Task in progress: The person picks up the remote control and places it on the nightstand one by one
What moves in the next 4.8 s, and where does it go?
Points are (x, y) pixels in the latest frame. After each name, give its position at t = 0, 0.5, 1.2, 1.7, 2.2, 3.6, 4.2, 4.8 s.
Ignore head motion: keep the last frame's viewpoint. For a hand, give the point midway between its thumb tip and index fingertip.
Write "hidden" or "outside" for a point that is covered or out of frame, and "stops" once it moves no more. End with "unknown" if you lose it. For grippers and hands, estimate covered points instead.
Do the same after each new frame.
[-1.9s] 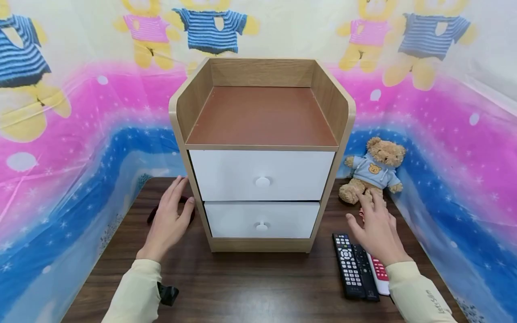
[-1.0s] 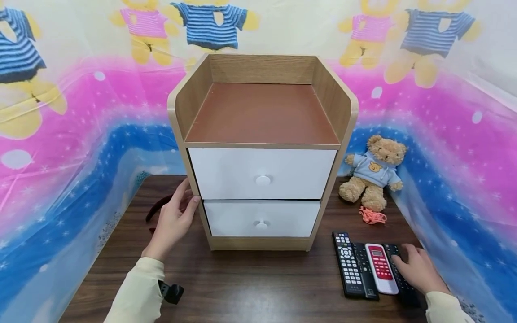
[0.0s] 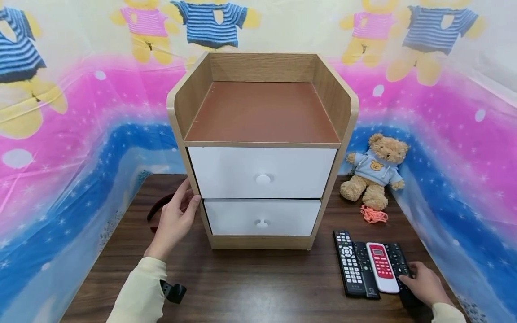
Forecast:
long black remote with dark buttons: (402, 274) (402, 274) (391, 242) (374, 224) (341, 199) (214, 113) (204, 113) (203, 113)
right hand: (395, 267) (396, 266) (384, 236) (369, 219) (342, 198) (216, 113) (207, 117) (211, 114)

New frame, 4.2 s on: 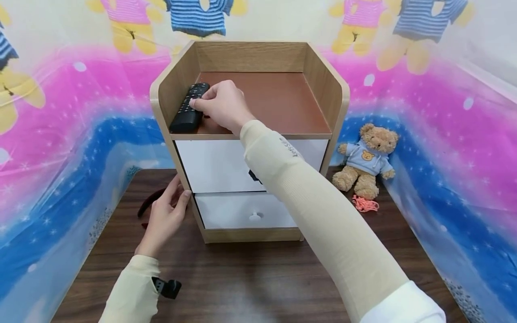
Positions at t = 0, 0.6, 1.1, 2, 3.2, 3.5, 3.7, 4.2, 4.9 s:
white and red remote: (370, 259) (370, 259) (370, 259) (370, 259) (369, 253) (369, 252) (369, 252) (367, 248) (355, 215)
right hand: (194, 110) (198, 106) (266, 123) (371, 239) (369, 248) (368, 246) (368, 244) (366, 241) (364, 211)

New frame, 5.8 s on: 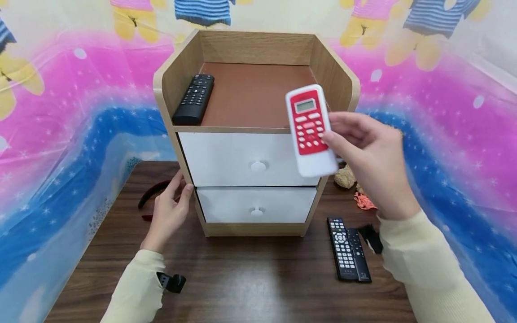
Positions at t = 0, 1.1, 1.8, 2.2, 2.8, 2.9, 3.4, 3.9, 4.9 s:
white and red remote: (311, 131) (219, 94) (220, 100) stops
right hand: (316, 127) (224, 90) (228, 99) (228, 100) (228, 97) (229, 96) (266, 112) (328, 180) (351, 244)

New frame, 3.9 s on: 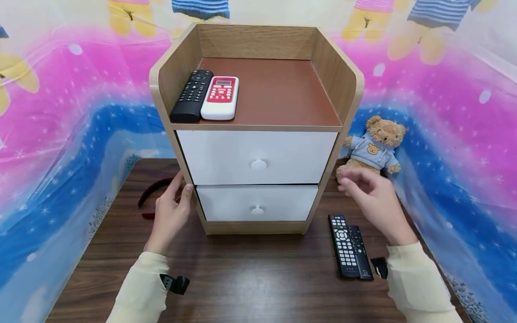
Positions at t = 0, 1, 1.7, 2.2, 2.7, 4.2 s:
slim black remote with a green button: (360, 251) (360, 251) (360, 252) (360, 251) (367, 234) (296, 120)
right hand: (330, 178) (353, 241) (353, 241) (356, 241) (361, 223) (293, 113)

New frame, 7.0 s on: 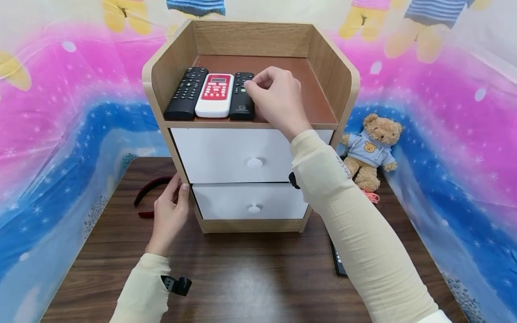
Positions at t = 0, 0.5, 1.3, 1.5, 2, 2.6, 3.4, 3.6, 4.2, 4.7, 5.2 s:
black remote with white buttons: (336, 256) (336, 256) (336, 256) (336, 256) (330, 241) (327, 240) (321, 223) (332, 211) (354, 183) (293, 132) (274, 87)
right hand: (245, 88) (276, 99) (333, 216) (334, 231) (334, 236) (333, 233) (347, 215) (354, 205) (356, 178) (296, 126) (276, 82)

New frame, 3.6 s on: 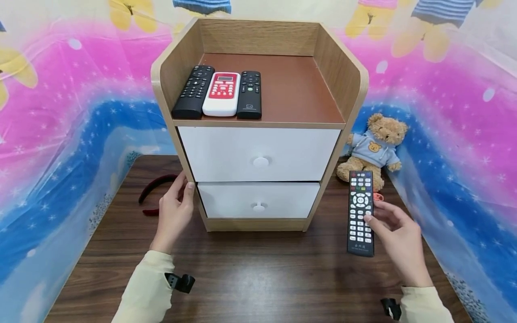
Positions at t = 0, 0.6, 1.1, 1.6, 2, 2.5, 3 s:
black remote with white buttons: (361, 213) (375, 184) (304, 132) (283, 86) (276, 83) (278, 89) (279, 90)
right hand: (359, 205) (363, 178) (304, 126) (284, 81) (275, 78) (276, 81) (277, 85)

